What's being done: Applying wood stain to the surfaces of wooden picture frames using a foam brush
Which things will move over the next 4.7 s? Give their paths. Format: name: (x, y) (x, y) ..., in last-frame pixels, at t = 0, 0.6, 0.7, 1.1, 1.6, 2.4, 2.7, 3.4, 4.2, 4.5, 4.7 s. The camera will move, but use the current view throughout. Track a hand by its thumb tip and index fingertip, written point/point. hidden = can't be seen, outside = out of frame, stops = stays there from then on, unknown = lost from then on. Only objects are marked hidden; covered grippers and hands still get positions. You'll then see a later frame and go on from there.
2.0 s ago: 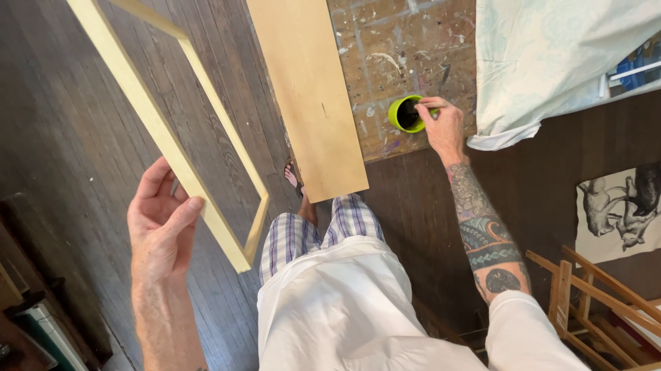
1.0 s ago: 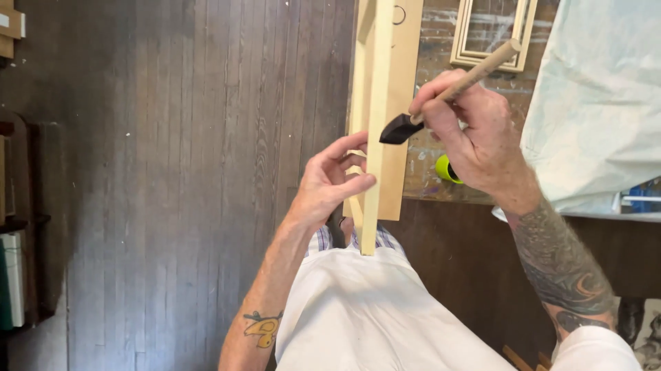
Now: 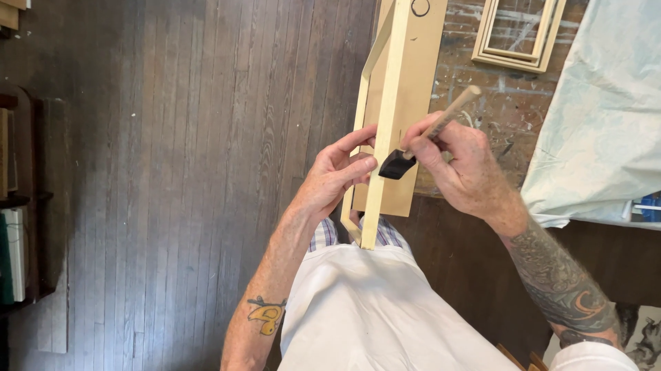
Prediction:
large wooden picture frame: (379, 108) (376, 108) (375, 109) (372, 112) (369, 117) (370, 116) (369, 115) (368, 121) (359, 129) (353, 132) (349, 127)
black foam brush with wooden handle: (427, 135) (401, 169) (400, 171) (403, 178) (386, 210) (404, 207) (410, 178) (414, 107) outside (397, 17) (395, 32)
left hand: (372, 162)/(376, 130) (361, 150)/(373, 128) (360, 149)/(373, 128) (355, 144)/(371, 128) (355, 139)/(371, 121) (354, 135)/(372, 118) (352, 135)/(372, 118) (344, 138)/(371, 124) (336, 143)/(365, 133) (332, 149)/(360, 137) (331, 148)/(355, 130)
right hand: (414, 135)/(406, 140) (389, 173)/(381, 173) (386, 174)/(379, 174) (385, 185)/(378, 184) (368, 215)/(363, 213) (384, 216)/(375, 211) (395, 186)/(386, 182) (400, 118)/(393, 121) outside/(422, 10) unknown

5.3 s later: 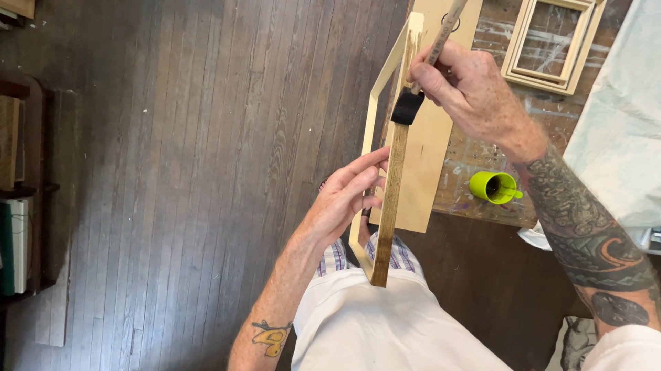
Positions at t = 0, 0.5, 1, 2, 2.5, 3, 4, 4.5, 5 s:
large wooden picture frame: (387, 153) (385, 158) (383, 166) (394, 154) (390, 160) (376, 163) (382, 142) (387, 152) (378, 157)
black foam brush with wooden handle: (430, 60) (432, 30) (432, 58) (430, 119) (440, 18) (432, 70) (416, 175) (443, 31) outside
left hand: (374, 171)/(389, 150) (373, 175)/(389, 155) (364, 179)/(383, 163) (360, 163)/(396, 155) (359, 163)/(392, 156) (346, 168)/(379, 159) (351, 142)/(386, 133) (353, 159)/(389, 148) (344, 160)/(383, 151)
right hand: (416, 65)/(415, 78) (431, 6)/(436, 37) unknown

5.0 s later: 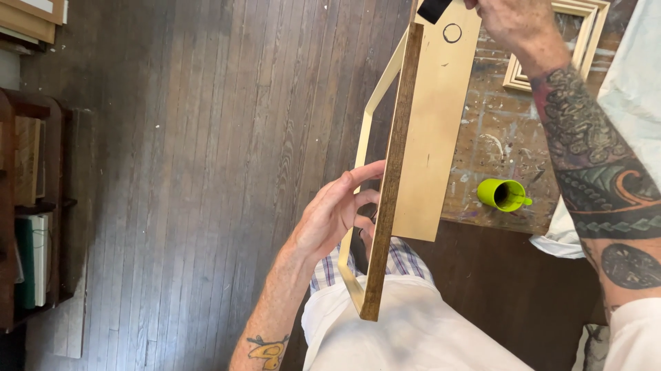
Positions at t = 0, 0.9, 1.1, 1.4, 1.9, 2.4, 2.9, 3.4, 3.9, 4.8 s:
large wooden picture frame: (382, 173) (384, 171) (386, 172) (387, 174) (396, 171) (417, 153) (395, 151) (386, 158) (452, 148) (394, 99)
black foam brush with wooden handle: (438, 8) (445, 1) (446, 0) (446, 1) (544, 19) (431, 133) (404, 139) (444, 137) (443, 136) (489, 206)
left hand: (349, 178)/(387, 167) (342, 180)/(378, 172) (343, 179)/(380, 172) (343, 180)/(382, 173) (337, 175)/(375, 166) (326, 160)/(365, 150) (333, 167)/(377, 155) (271, 173)/(313, 175) (361, 135)/(393, 142) (356, 89)/(370, 102)
right hand: outside/(469, 0) outside outside outside (548, 6)/(548, 2) (395, 138)/(421, 125) (370, 149)/(400, 132) (409, 145)/(440, 128) (408, 137)/(435, 126) (480, 203)/(475, 196)

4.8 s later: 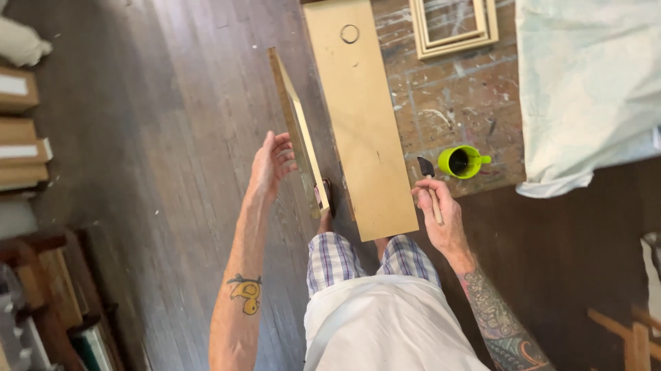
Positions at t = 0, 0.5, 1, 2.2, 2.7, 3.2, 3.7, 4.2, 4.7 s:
large wooden picture frame: (297, 134) (307, 82) (325, 75) (349, 85) stops
black foam brush with wooden handle: (432, 191) (404, 201) (424, 198) (483, 208) (485, 160) (474, 157) (477, 156) (465, 149) (469, 149)
left hand: (270, 134)/(291, 137) (277, 74)/(298, 84) (306, 57)/(324, 70) (408, 70)/(411, 80) (402, 195)/(405, 178) (458, 184)/(454, 146) stops
right hand: (421, 192)/(417, 186) (396, 201)/(395, 194) (416, 197)/(414, 192) (487, 205)/(473, 195) (480, 158)/(486, 154) (470, 155)/(473, 152) (473, 158)/(475, 153) (463, 150)/(474, 155) (466, 153)/(470, 154)

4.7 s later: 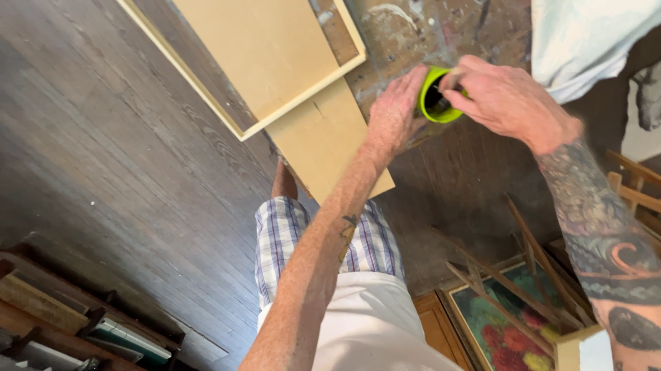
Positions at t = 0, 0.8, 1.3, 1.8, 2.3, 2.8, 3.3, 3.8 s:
black foam brush with wooden handle: (449, 87) outside outside outside outside outside outside outside
left hand: (428, 123)/(426, 67) (249, 43)/(234, 5) (282, 1)/outside (282, 0)/outside outside outside outside outside
right hand: (446, 98)/(450, 92) outside outside outside outside outside outside outside

